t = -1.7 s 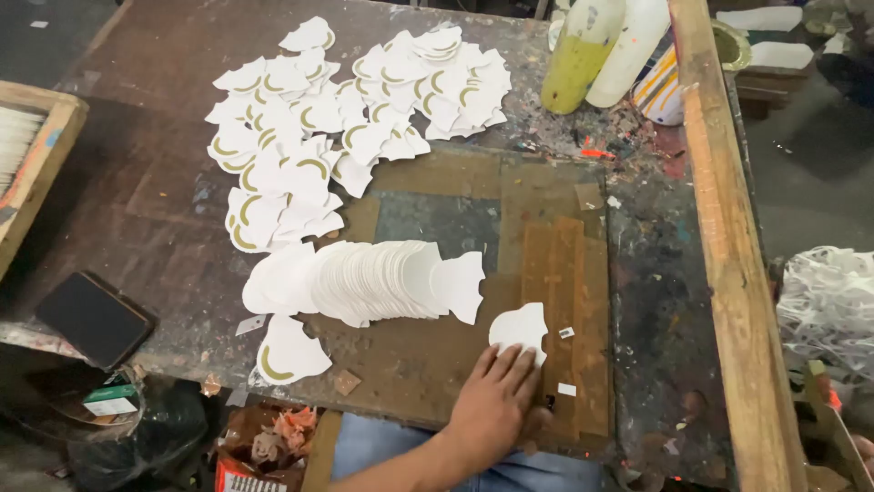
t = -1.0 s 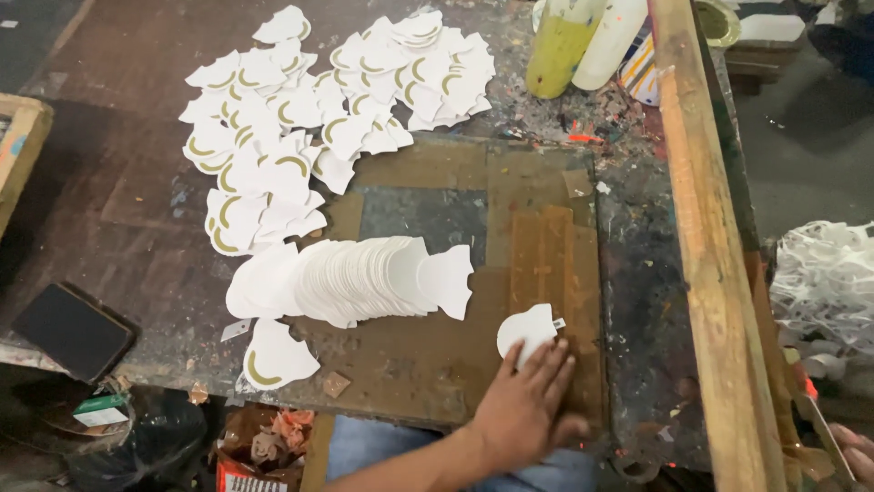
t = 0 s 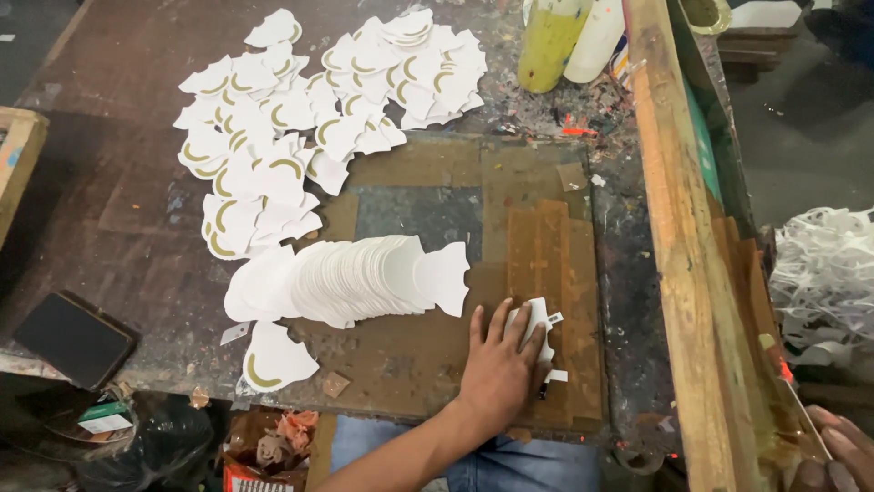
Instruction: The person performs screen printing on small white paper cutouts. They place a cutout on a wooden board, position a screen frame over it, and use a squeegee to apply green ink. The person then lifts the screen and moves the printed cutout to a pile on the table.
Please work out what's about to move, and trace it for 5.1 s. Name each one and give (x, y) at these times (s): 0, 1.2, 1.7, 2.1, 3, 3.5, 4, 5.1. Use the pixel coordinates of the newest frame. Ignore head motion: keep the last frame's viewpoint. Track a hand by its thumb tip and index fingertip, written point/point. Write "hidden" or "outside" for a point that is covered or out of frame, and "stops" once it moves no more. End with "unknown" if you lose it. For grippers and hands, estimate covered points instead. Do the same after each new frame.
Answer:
wooden screen printing frame: hidden (589, 266) (579, 259) (598, 258) hidden hidden (724, 243) (729, 249)
small squeegee: hidden (540, 398) (511, 349) (552, 392) hidden hidden (828, 400) (833, 400)
white paper cutout: (531, 328) hidden hidden hidden (391, 143) stops
white paper cutout: (444, 277) (444, 277) (444, 277) (444, 277) (445, 270) (512, 318) (520, 332) (524, 325)
left hand: (545, 361)/(539, 324) (459, 362)/(431, 323) (451, 365)/(428, 324) (468, 373)/(448, 324) (451, 286)/(434, 253) (562, 394)/(536, 324) (575, 466)/(559, 380) (531, 406)/(546, 362)

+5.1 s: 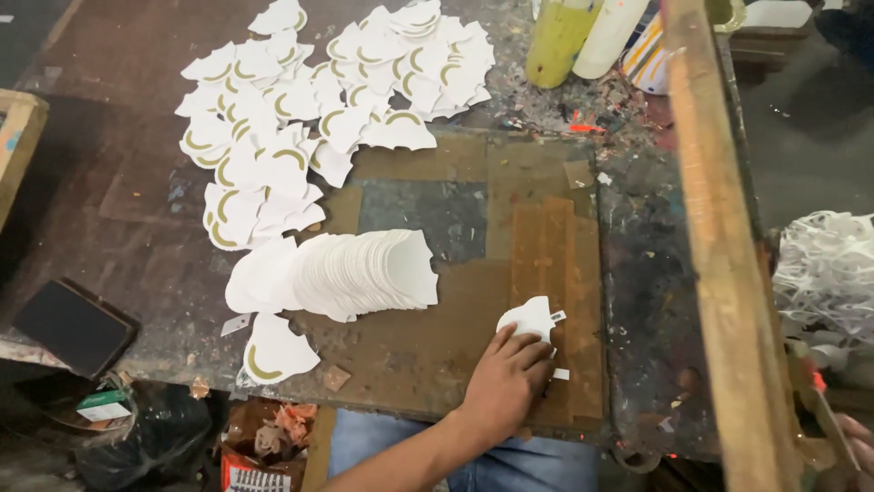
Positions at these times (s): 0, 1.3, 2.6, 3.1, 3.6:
wooden screen printing frame: (731, 253) (584, 268) hidden hidden (721, 252)
small squeegee: (826, 407) (508, 393) hidden hidden (818, 416)
white paper cutout: (527, 325) hidden (305, 125) hidden hidden
white paper cutout: hidden hidden (413, 268) (515, 318) (532, 338)
left hand: (531, 408)/(548, 364) (451, 370)/(427, 328) (478, 345)/(441, 294) (570, 395)/(548, 321) (585, 479)/(571, 385)
right hand: (862, 403)/(845, 384) (524, 431)/(505, 394) unknown

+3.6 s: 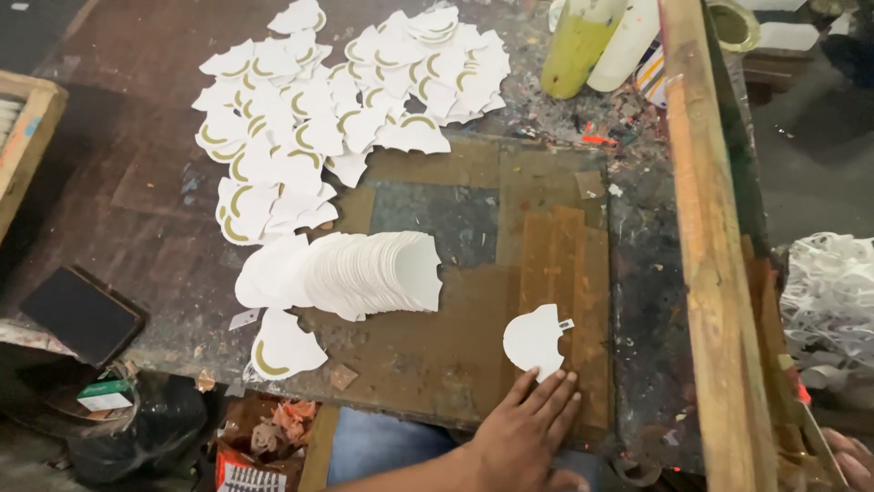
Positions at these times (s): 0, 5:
wooden screen printing frame: (724, 260) (627, 263)
small squeegee: (814, 426) (585, 392)
left hand: (583, 481)/(572, 388) (483, 355)/(473, 316)
right hand: (827, 474)/(825, 437) (612, 438)/(587, 393)

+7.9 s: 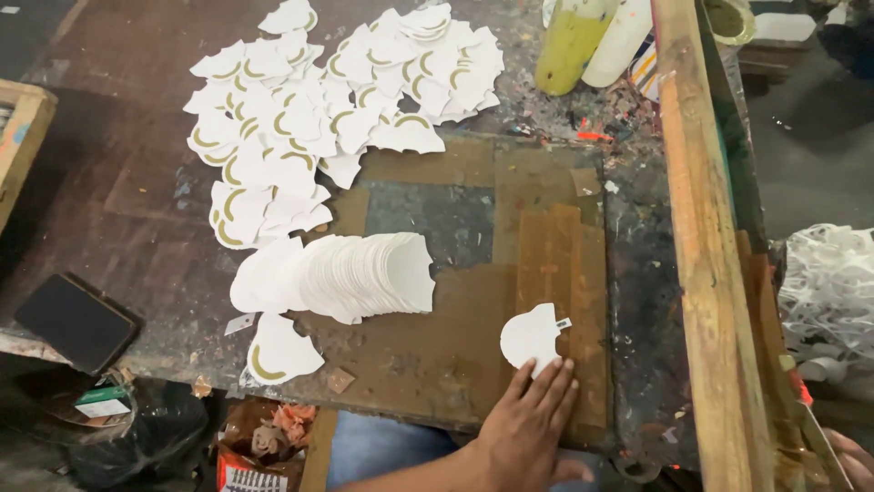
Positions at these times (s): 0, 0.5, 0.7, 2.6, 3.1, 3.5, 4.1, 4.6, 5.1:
wooden screen printing frame: hidden (619, 265) (602, 282) hidden hidden hidden (724, 255) (716, 269) (698, 260)
small squeegee: hidden (578, 400) (543, 413) hidden hidden hidden (820, 416) (809, 425) (779, 412)
white paper cutout: (530, 339) hidden hidden (333, 161) stops
white paper cutout: hidden hidden hidden (481, 306) (489, 313) (483, 288) (526, 317) (539, 338) (533, 336)
left hand: (588, 472)/(570, 380) (481, 367)/(466, 325) (470, 375)/(435, 329) (533, 422)/(504, 353) (507, 370)/(513, 333) (488, 347)/(496, 321) (587, 406)/(557, 325) (544, 387)/(550, 364) (542, 395)/(548, 365)

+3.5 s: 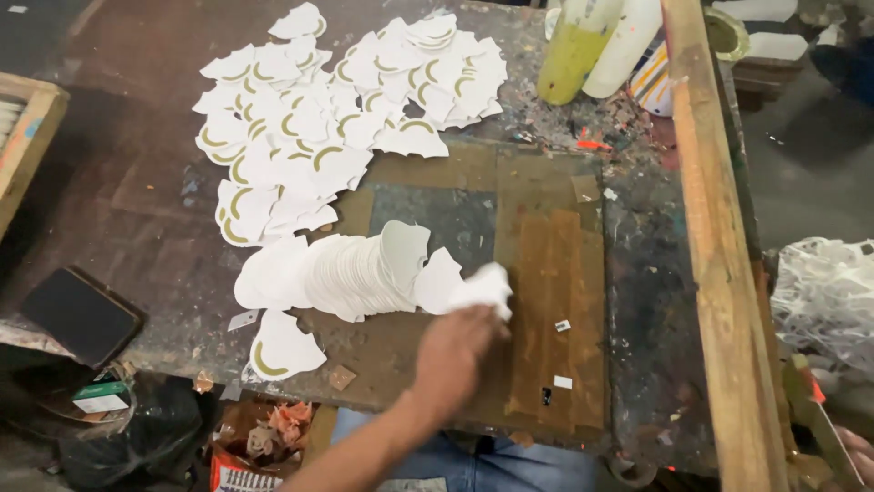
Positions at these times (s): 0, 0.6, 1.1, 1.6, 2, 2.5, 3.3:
wooden screen printing frame: hidden (715, 266) (708, 278) (690, 268) (603, 287) (588, 286) (589, 289)
small squeegee: hidden (809, 426) (800, 432) (771, 419) (582, 336) (693, 437) (543, 401)
white paper cutout: (481, 292) (522, 322) (535, 343) (529, 341) hidden hidden hidden
left hand: (485, 351)/(493, 326) (582, 412)/(553, 330) (540, 392)/(546, 369) (539, 399)/(544, 369) (456, 356)/(450, 326) (460, 370)/(441, 329) (460, 381)/(432, 337)

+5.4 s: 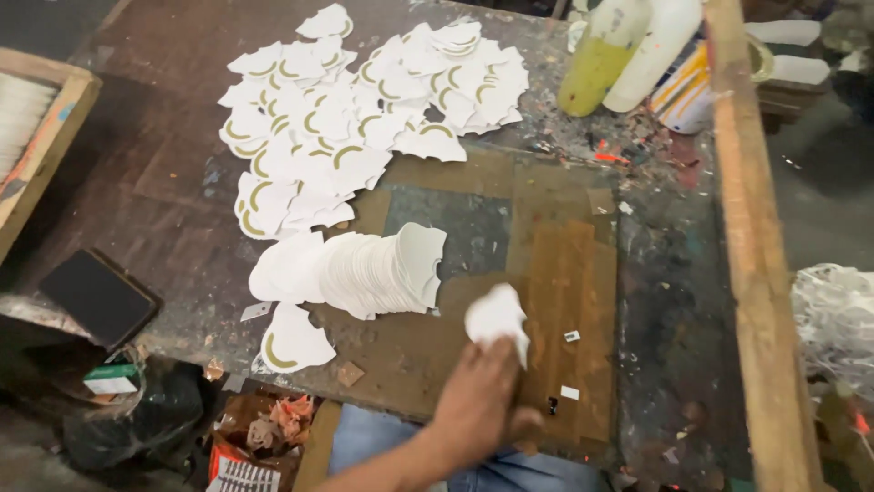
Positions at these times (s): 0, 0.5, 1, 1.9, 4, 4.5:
wooden screen printing frame: hidden hidden (745, 302) (706, 285) hidden hidden
small squeegee: hidden hidden (847, 470) (747, 432) hidden hidden
white paper cutout: (497, 321) (544, 335) (551, 355) stops
left hand: (538, 416)/(510, 347) (590, 438)/(575, 354) (549, 427)/(555, 390) (554, 393)/(552, 354) (436, 232)/(423, 208) (486, 354)/(500, 333)

